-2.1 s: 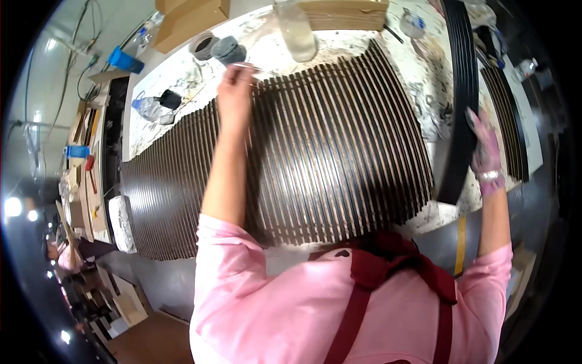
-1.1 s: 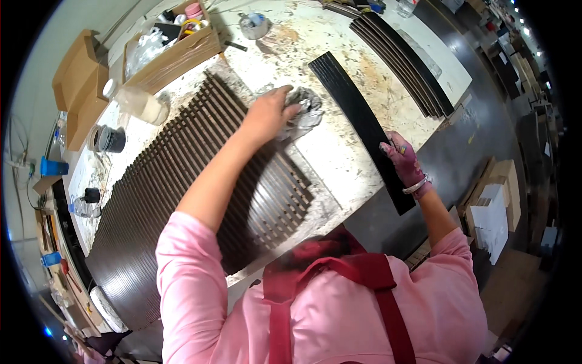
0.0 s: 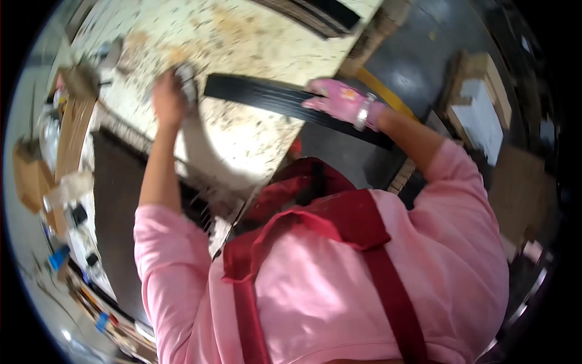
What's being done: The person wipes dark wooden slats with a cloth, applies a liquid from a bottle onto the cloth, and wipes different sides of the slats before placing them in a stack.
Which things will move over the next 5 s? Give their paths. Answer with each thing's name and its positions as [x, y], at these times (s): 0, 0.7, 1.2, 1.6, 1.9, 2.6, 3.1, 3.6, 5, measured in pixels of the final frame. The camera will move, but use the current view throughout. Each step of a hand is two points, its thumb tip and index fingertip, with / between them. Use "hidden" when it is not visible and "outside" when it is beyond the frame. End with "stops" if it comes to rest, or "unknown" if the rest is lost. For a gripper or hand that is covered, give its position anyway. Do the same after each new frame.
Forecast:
dark curved wooden slat: [296, 101] [185, 61] [159, 56] [167, 17] [167, 40] [190, 85] [184, 90] [207, 105] [199, 96]
stained white cloth: [182, 84] [241, 139] [217, 163] [181, 172] [111, 185] [101, 105] [99, 150] [92, 105] [90, 177]
left hand: [179, 84]/[177, 73] [222, 105]/[223, 102] [230, 137]/[219, 130] [206, 156]/[190, 144] [135, 153]/[119, 146] [107, 78]/[109, 73] [111, 108]/[113, 105] [119, 102]/[97, 95] [110, 134]/[104, 133]
right hand: [303, 105]/[311, 97] [174, 45]/[189, 32] [154, 41]/[162, 45] [190, 0]/[156, 51] [215, 0]/[166, 85] [206, 64]/[189, 112] [204, 79]/[185, 114] [212, 89]/[197, 127] [211, 91]/[201, 121]

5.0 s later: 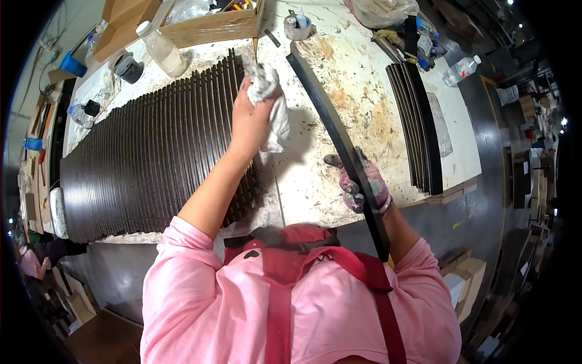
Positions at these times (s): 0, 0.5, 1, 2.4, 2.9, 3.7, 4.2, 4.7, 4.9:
dark curved wooden slat: [346, 147] [346, 164] [443, 118] [430, 124] stops
dark curved wooden slat: [248, 127] [248, 127] [248, 127] [260, 129] [350, 149] [346, 147] [345, 155] [337, 147] [339, 147]
stained white cloth: [270, 102] [251, 69] [225, 117] [177, 139] [357, 184] [347, 67] [322, 96] [320, 73] [285, 46]
left hand: [281, 90]/[271, 80] [258, 66]/[250, 52] [231, 97]/[232, 83] [159, 111]/[170, 104] [340, 182]/[359, 168] [340, 69]/[345, 58] [313, 105]/[323, 86] [314, 81]/[316, 67] [291, 54]/[286, 40]
right hand: [356, 155]/[327, 160] [368, 164]/[341, 187] [437, 135]/[447, 118] [273, 164]/[277, 156] [344, 209]/[342, 212] [339, 222]/[343, 211] [344, 213]/[367, 187] [337, 208]/[362, 182] [349, 208]/[370, 183]

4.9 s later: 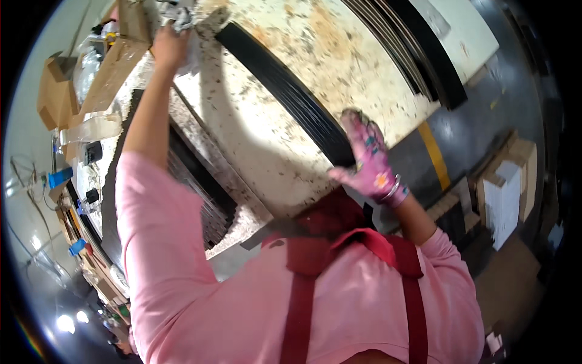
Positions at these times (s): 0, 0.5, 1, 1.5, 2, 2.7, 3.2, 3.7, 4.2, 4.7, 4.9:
stained white cloth: [182, 27] [271, 103] [272, 118] stops
thin cotton swab: hidden hidden hidden hidden hidden [114, 132] outside outside outside outside outside
left hand: [189, 31]/[176, 23] [261, 123]/[253, 94] [113, 178]/[111, 176] [100, 188]/[100, 187] [104, 184]/[104, 183] [113, 137]/[116, 133] outside outside outside outside outside
right hand: [339, 161]/[354, 116] [397, 118]/[393, 100] [294, 121]/[284, 93] [318, 114]/[310, 86] [310, 117]/[305, 88] [285, 140]/[290, 98] [390, 26]/outside stops

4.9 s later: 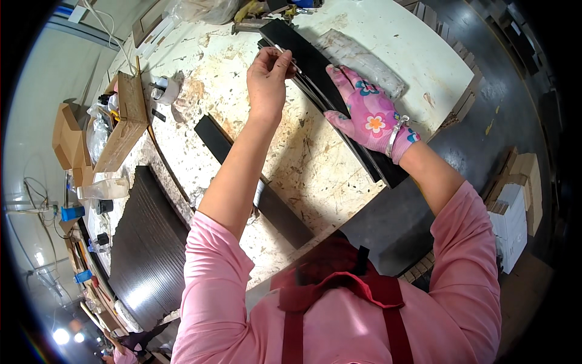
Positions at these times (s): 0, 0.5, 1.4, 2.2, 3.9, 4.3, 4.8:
dark curved wooden slat: [260, 189] [260, 189] [260, 189] [260, 189] [251, 170] [258, 181] [257, 186]
thin cotton swab: [287, 58] [295, 61] [126, 177] [112, 225] [137, 185] [138, 191] [140, 194]
left hand: [290, 53]/[289, 58] [294, 54]/[292, 59] [120, 178]/[121, 178] [109, 220]/[111, 221] [132, 186]/[133, 188] [133, 195]/[134, 193] [134, 198]/[136, 196]

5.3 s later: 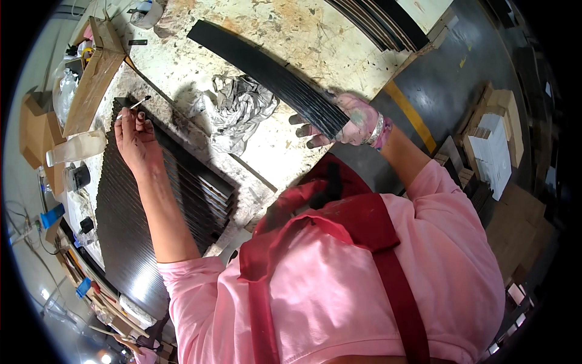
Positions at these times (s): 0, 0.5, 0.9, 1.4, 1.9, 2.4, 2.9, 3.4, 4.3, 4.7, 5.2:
dark curved wooden slat: [273, 75] [298, 28] [315, 9] [328, 16] stops
thin cotton swab: [134, 106] [139, 109] [142, 108] [139, 134] [107, 223] [166, 147] [346, 64] [356, 63] [351, 64] [352, 65] [278, 87]
left hand: [124, 113]/[124, 112] [131, 112]/[133, 115] [131, 111]/[134, 114] [130, 142]/[131, 140] [101, 231]/[104, 228] [153, 154]/[154, 149] [343, 58]/[342, 61] [357, 58]/[354, 63] [350, 57]/[346, 62] [349, 58]/[346, 62] [272, 83]/[268, 88]
right hand: [323, 95]/[295, 104] [344, 79]/[340, 55] [348, 77]/[345, 57] [224, 140]/[212, 109] [235, 135]/[221, 107] [303, 100]/[297, 76] [377, 87]/[377, 64] [378, 86]/[377, 64] [379, 85]/[376, 63] [384, 87]/[396, 60] [369, 83]/[402, 54]

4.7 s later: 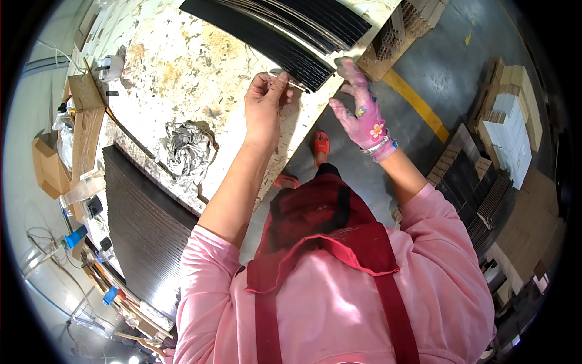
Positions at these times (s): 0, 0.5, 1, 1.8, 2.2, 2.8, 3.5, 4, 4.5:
stained white cloth: [187, 151] [187, 151] [187, 151] [187, 151] [187, 151] [305, 115] [316, 91] [328, 142] [119, 73]
thin cotton swab: [288, 83] [214, 128] [192, 168] [112, 239] hidden hidden hidden hidden hidden
left hand: [283, 76]/[281, 82] [206, 126]/[204, 132] [183, 166]/[183, 171] [110, 236]/[112, 238] [90, 209]/[89, 208] [239, 64]/[247, 41] [261, 51]/[280, 31] [177, 152]/[166, 132] [181, 210]/[162, 195]
right hand: [335, 99]/[344, 62] [319, 96]/[351, 52] [311, 88]/[347, 51] [350, 98]/[378, 75] [327, 137]/[336, 110] [326, 119]/[340, 88] [328, 100]/[314, 84] [353, 113]/[337, 89] [118, 56]/[118, 43]

